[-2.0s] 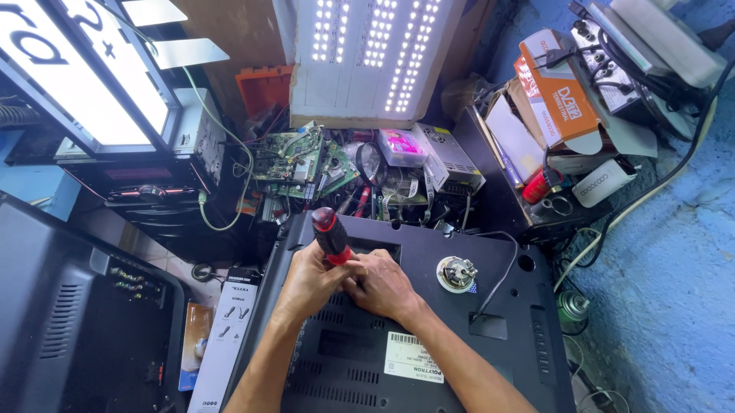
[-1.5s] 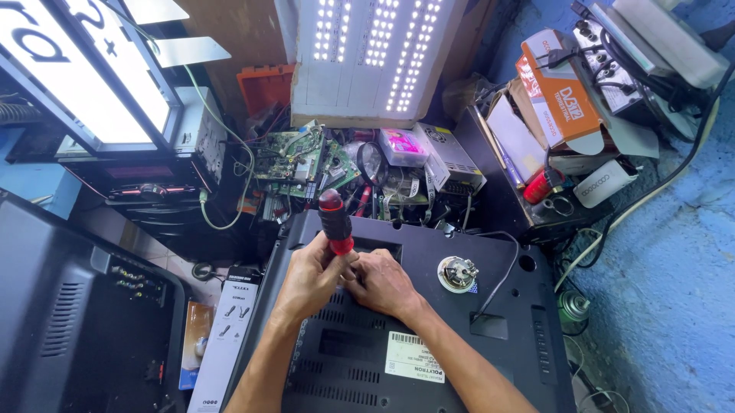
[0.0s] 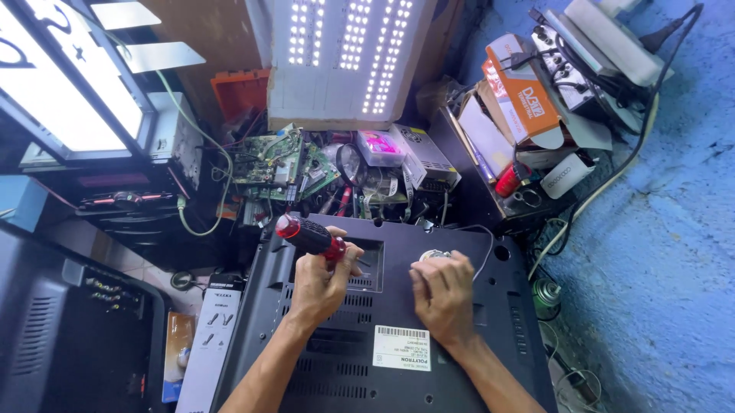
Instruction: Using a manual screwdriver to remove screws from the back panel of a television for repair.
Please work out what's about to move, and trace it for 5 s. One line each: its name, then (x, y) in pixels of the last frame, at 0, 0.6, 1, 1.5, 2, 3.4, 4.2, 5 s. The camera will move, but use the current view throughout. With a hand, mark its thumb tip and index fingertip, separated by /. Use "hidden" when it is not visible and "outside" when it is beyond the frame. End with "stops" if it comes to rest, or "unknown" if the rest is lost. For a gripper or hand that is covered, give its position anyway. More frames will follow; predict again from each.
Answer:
red and black screwdriver: (318, 241) (295, 235) (292, 234) (308, 245) (291, 243) (329, 263) (311, 248) (337, 258)
left hand: (354, 249)/(356, 250) (331, 242)/(331, 235) (330, 241)/(327, 231) (327, 252)/(324, 244) (325, 250)/(317, 243) (348, 274)/(348, 239) (349, 274)/(303, 221) (341, 278)/(342, 257)
right hand: (412, 273)/(414, 266) (443, 260)/(431, 253) (429, 260)/(431, 249) (338, 280)/(335, 268) (334, 277)/(328, 280) (332, 290)/(349, 299) (329, 299)/(331, 285) (330, 298)/(331, 289)

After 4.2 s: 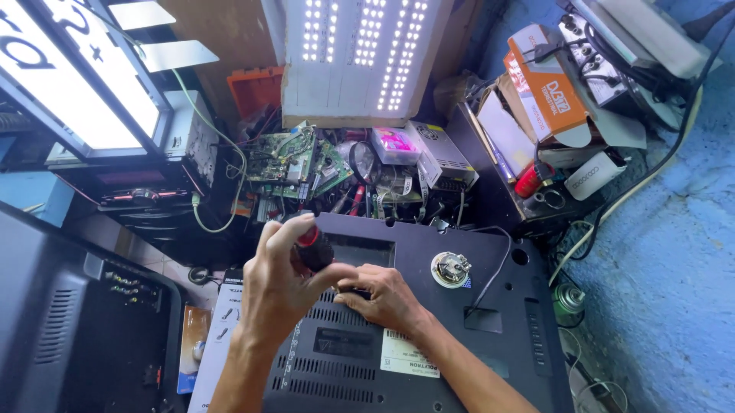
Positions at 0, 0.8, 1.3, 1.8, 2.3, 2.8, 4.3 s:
red and black screwdriver: (316, 250) (341, 261) (321, 263) (333, 252) (331, 253) (341, 251) (323, 259)
left hand: (354, 278)/(307, 223) (346, 282)/(346, 261) (331, 282)/(342, 218) (339, 266)/(326, 191) (372, 271)/(328, 212) (364, 273)/(344, 206) (356, 278)/(320, 214)
right hand: (337, 300)/(339, 287) (337, 300)/(339, 290) (337, 300)/(336, 290) (351, 288)/(338, 285) (342, 288)/(341, 285) (344, 288)/(341, 290) (353, 300)/(345, 292)

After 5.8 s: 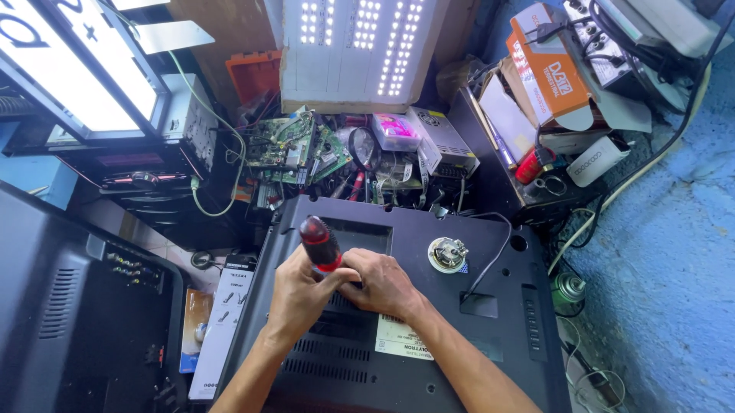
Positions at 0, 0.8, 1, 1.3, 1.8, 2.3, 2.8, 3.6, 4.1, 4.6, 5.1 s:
red and black screwdriver: (323, 249) (323, 228) (295, 231) (282, 248) (296, 248) (290, 249) (260, 247) (210, 284) (203, 315) (229, 296) (227, 292)
left hand: (358, 272)/(340, 269) (355, 254)/(331, 257) (340, 246)/(323, 258) (336, 246)/(321, 261) (340, 246)/(323, 258) (334, 247)/(319, 257) (311, 254)/(296, 253) (256, 279)/(265, 281) (245, 311)/(243, 308) (263, 303)/(252, 299) (260, 303)/(253, 293)
right hand: (343, 281)/(343, 274) (334, 282)/(340, 274) (334, 282)/(338, 275) (340, 270)/(339, 269) (442, 242)/(430, 239) (459, 235)/(442, 232) (331, 296)/(322, 272) (304, 287)/(295, 259) (274, 313)/(256, 315) (264, 311)/(258, 305) (265, 308)/(257, 306)

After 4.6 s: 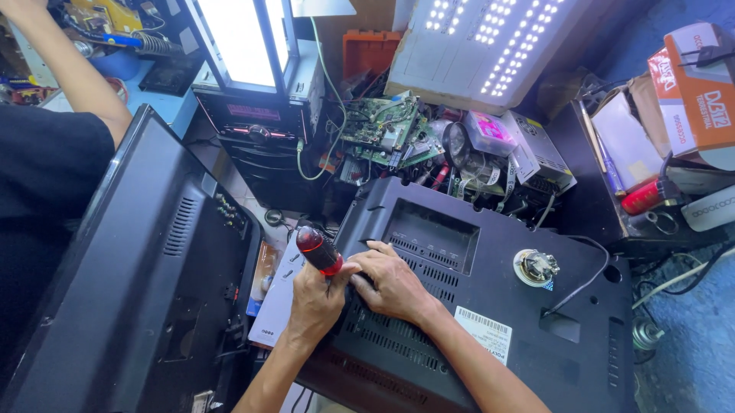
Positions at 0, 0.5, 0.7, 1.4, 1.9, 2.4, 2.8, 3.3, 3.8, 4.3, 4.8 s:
red and black screwdriver: (323, 256) (323, 251) (325, 251) (328, 252) (332, 249) (332, 249) (337, 258) (341, 257) (339, 254) stops
left hand: (354, 269)/(341, 263) (353, 269)/(344, 258) (354, 269)/(344, 261) (355, 267)/(343, 268) (362, 271)/(346, 242) (351, 259)/(333, 218) (343, 271)/(352, 242) (344, 275)/(352, 208) (364, 271)/(334, 221) (358, 281)/(324, 223) (347, 275)/(335, 214)

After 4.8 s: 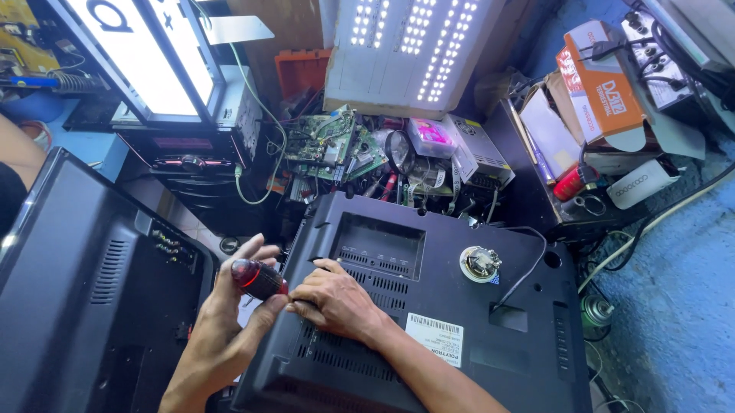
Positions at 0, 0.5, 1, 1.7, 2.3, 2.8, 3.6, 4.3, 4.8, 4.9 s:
red and black screwdriver: (264, 282) (256, 281) (261, 288) (265, 281) (253, 288) (254, 285) (276, 271) (305, 288) (206, 349) (171, 374)
left hand: (280, 301)/(263, 240) (291, 299)/(292, 274) (298, 299)/(287, 288) (292, 299)/(301, 282) (289, 300)/(300, 281) (296, 299)/(293, 288) (343, 276)/(341, 272) (361, 283)/(357, 280) (275, 338)/(281, 334) (243, 353)/(248, 350)
right hand: (287, 308)/(292, 302) (290, 300)/(304, 305) (294, 304)/(298, 304) (296, 303)/(280, 287) (293, 305)/(298, 299) (293, 307)/(277, 290) (364, 283)/(368, 282) (484, 253)/(483, 256) (338, 342)/(334, 305) (309, 355)/(305, 309)

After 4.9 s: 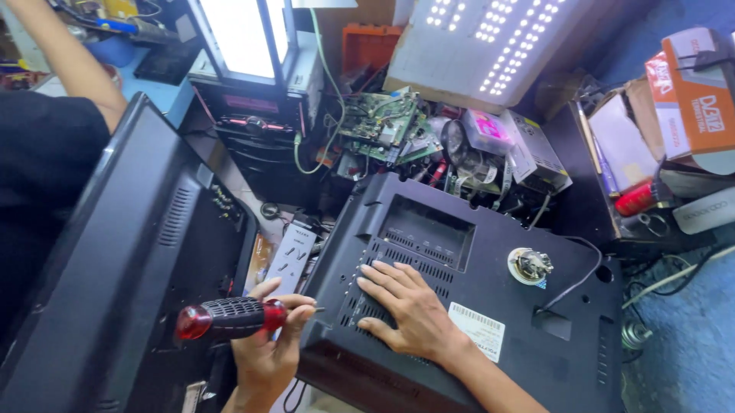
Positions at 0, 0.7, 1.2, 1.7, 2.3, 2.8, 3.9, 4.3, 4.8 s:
red and black screwdriver: (239, 318) (215, 322) (196, 340) (161, 374) (171, 375) (192, 361) (326, 265) (340, 260) (356, 249)
left hand: (304, 310)/(307, 308) (265, 320)/(250, 301) (242, 338)/(234, 321) (217, 349)/(198, 339) (226, 351)/(209, 340) (243, 350)/(230, 337) (359, 278)/(347, 256) (365, 276)/(356, 253) (373, 271)/(367, 255)
right hand: (358, 323)/(357, 280) (279, 371)/(292, 308) (268, 372)/(267, 336) (264, 370)/(269, 336) (265, 373)/(263, 352) (279, 393)/(271, 366) (378, 280)/(361, 278) (362, 286)/(362, 277) (363, 282)/(369, 275)

